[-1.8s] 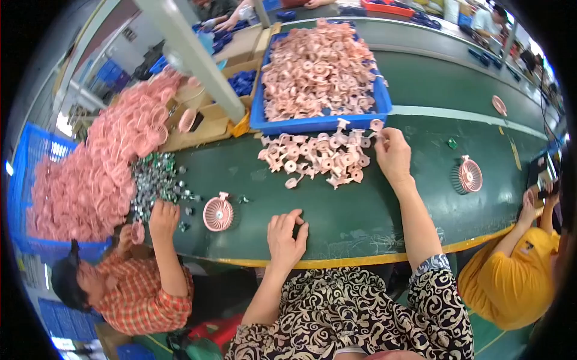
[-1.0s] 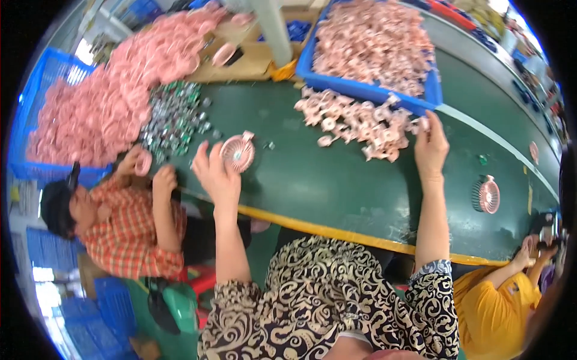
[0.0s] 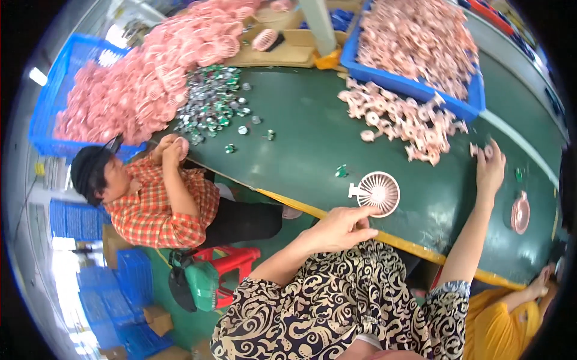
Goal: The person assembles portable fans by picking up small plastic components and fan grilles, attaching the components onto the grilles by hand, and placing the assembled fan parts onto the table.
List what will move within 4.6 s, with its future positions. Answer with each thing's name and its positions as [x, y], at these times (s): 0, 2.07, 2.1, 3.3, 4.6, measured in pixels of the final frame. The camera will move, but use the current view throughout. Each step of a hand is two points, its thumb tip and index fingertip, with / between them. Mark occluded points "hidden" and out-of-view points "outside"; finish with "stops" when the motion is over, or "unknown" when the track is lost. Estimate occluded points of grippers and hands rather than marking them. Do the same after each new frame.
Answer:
pink fan grille with wired circuit board: [378, 194] [391, 208] [391, 209] [501, 214] [512, 215]
pink fan grille with wired circuit board: hidden [286, 164] [286, 164] [289, 163] [384, 203]
small pink plastic motor cover: [482, 151] [380, 208] [381, 208] hidden hidden
left hand: [372, 236]/[379, 212] [362, 200]/[361, 199] [363, 200]/[361, 200] [298, 164]/[297, 152] [357, 211]/[362, 194]
right hand: [481, 149]/[492, 139] [385, 217]/[392, 208] [386, 217]/[392, 208] [489, 223]/[500, 216] [466, 146]/[465, 134]

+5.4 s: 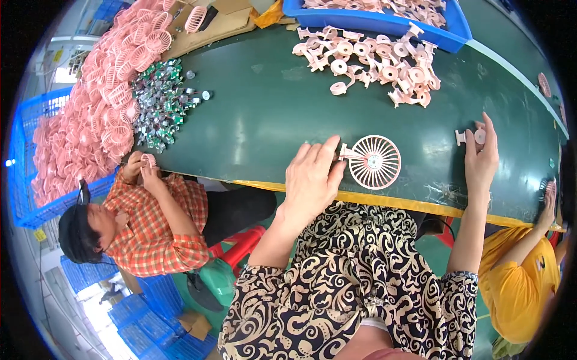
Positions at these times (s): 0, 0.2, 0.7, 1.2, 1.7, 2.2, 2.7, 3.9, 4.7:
pink fan grille with wired circuit board: [374, 162] [374, 161] [383, 169] [382, 171] [380, 170] [382, 171] [384, 168] [513, 158] [513, 158]
pink fan grille with wired circuit board: hidden hidden [215, 138] [215, 138] [215, 138] [215, 138] [215, 138] [235, 136] [347, 143]
small pink plastic motor cover: [473, 137] [475, 137] [428, 151] [374, 170] [370, 170] [380, 171] hidden hidden hidden
small pink plastic motor cover: hidden hidden hidden hidden hidden hidden hidden [419, 101] [425, 122]
tangled bunch of pink plastic covers: hidden hidden hidden hidden hidden hidden hidden [410, 84] [422, 88]
left hand: [339, 164]/[339, 136] [340, 162]/[337, 150] [344, 169]/[346, 163] [344, 167]/[344, 165] [371, 164]/[348, 140] [361, 162]/[350, 135] [370, 165]/[351, 136] [232, 145]/[222, 140] [325, 170]/[338, 123]
right hand: [471, 130]/[481, 114] [477, 137]/[482, 123] [429, 164]/[439, 150] [380, 177]/[384, 167] [381, 176]/[385, 169] [381, 174]/[383, 168] [379, 177]/[384, 167] [416, 112]/[422, 92] [431, 116]/[428, 112]

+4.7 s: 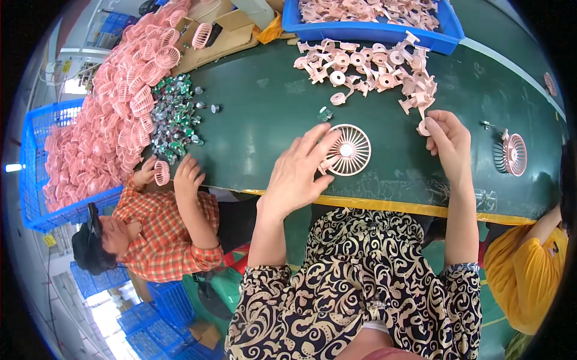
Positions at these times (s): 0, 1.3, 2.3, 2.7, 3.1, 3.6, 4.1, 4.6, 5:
pink fan grille with wired circuit board: [345, 150] [368, 157] [379, 167] [378, 160] [371, 170] [426, 162] [534, 156] stops
pink fan grille with wired circuit board: hidden hidden hidden [221, 153] [221, 153] [221, 153] [224, 152] [221, 150] [298, 155]
small pink plastic motor cover: [424, 125] [451, 149] [372, 166] [363, 160] hidden hidden hidden hidden hidden
tangled bunch of pink plastic covers: [418, 92] [417, 122] [417, 122] [417, 122] [417, 122] [417, 122] [474, 142] [467, 132] [437, 84]
left hand: [328, 178]/[339, 132] [336, 159]/[332, 154] [343, 166]/[342, 162] [344, 159]/[342, 161] [357, 163]/[334, 136] [341, 149]/[332, 127] [232, 148]/[214, 142] [224, 149]/[204, 141] [291, 169]/[282, 147]
right hand: [429, 118]/[426, 115] [449, 156]/[456, 144] [378, 168]/[386, 159] [380, 166]/[382, 161] [378, 179]/[379, 171] [418, 192]/[425, 163] [480, 137]/[484, 130] [478, 140]/[485, 135] [459, 83]/[460, 71]

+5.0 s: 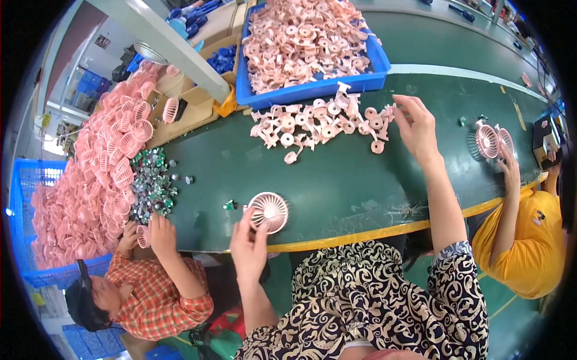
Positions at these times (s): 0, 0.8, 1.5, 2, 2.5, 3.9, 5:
pink fan grille with wired circuit board: [268, 212] [332, 202] [328, 202] [329, 203] [331, 202] [330, 207] [438, 147]
pink fan grille with wired circuit board: hidden hidden hidden hidden [183, 215] [183, 215] [234, 195]
small pink plastic motor cover: hidden [375, 122] [379, 141] [390, 168] [400, 171] [334, 212] hidden
left hand: [264, 225]/[253, 208] [300, 217]/[301, 210] [304, 213]/[299, 201] [309, 213]/[308, 208] [310, 212]/[307, 208] [326, 207]/[305, 188] [257, 209]/[244, 205]
right hand: [396, 111]/[395, 101] [386, 126]/[376, 112] [377, 148]/[382, 138] [398, 174]/[398, 167] [404, 176]/[406, 162] [344, 215]/[345, 209] [367, 145]/[378, 132]

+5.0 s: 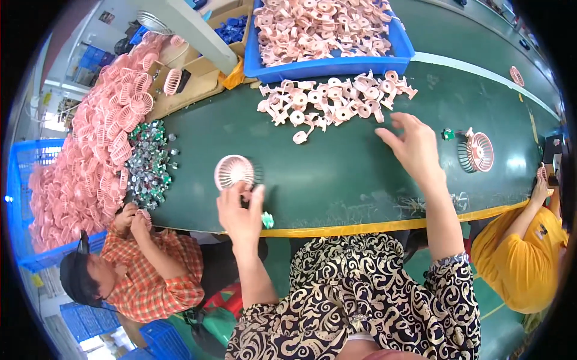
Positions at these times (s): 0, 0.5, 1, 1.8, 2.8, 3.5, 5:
pink fan grille with wired circuit board: [234, 175] [323, 194] [322, 191] [319, 191] [324, 190] [322, 192] [475, 156]
pink fan grille with wired circuit board: hidden hidden hidden [225, 175] [225, 175] [225, 175] [307, 188]
small pink plastic motor cover: hidden [377, 86] [396, 88] [405, 104] [327, 193] [323, 196] hidden
small pink plastic motor cover: hidden hidden hidden [337, 150] [337, 150] [337, 150] [353, 159]
left hand: [259, 190]/[245, 184] [315, 212]/[323, 194] [298, 196]/[295, 182] [298, 197]/[295, 191] [302, 197]/[302, 198] [313, 190]/[297, 173] [313, 223]/[312, 204]
right hand: [382, 131]/[394, 118] [386, 101]/[377, 91] [403, 97]/[397, 87] [411, 109]/[406, 96] [335, 198]/[336, 185] [336, 199]/[338, 194] [346, 172]/[351, 167]

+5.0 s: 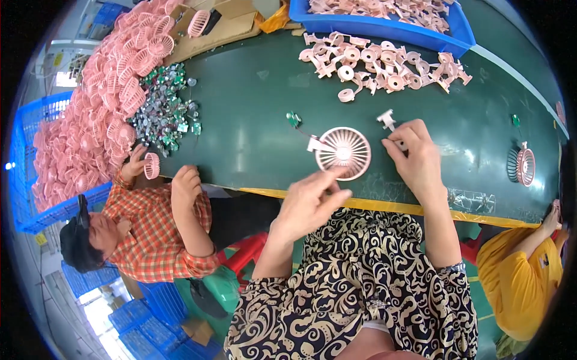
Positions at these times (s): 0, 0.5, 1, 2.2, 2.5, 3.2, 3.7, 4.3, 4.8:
pink fan grille with wired circuit board: [343, 154] [356, 149] [357, 149] [378, 165] [378, 165] [380, 161] [379, 166] [378, 166] [488, 153]
small pink plastic motor cover: [395, 131] [405, 148] [403, 146] [368, 165] [363, 166] [369, 163] [373, 165] [369, 165] hidden
left hand: [344, 192]/[345, 172] [320, 163]/[329, 126] [323, 151]/[320, 143] [339, 164]/[339, 164] [341, 163]/[340, 161] [360, 157]/[341, 132] [360, 156]/[341, 130] [363, 159]/[346, 138] [275, 133]/[258, 116]
right hand: [386, 144]/[393, 139] [397, 151]/[405, 149] [402, 149]/[410, 138] [377, 170]/[383, 159] [377, 167]/[381, 166] [369, 179]/[377, 156] [372, 174]/[377, 159] [374, 172]/[379, 161] [471, 167]/[481, 152]

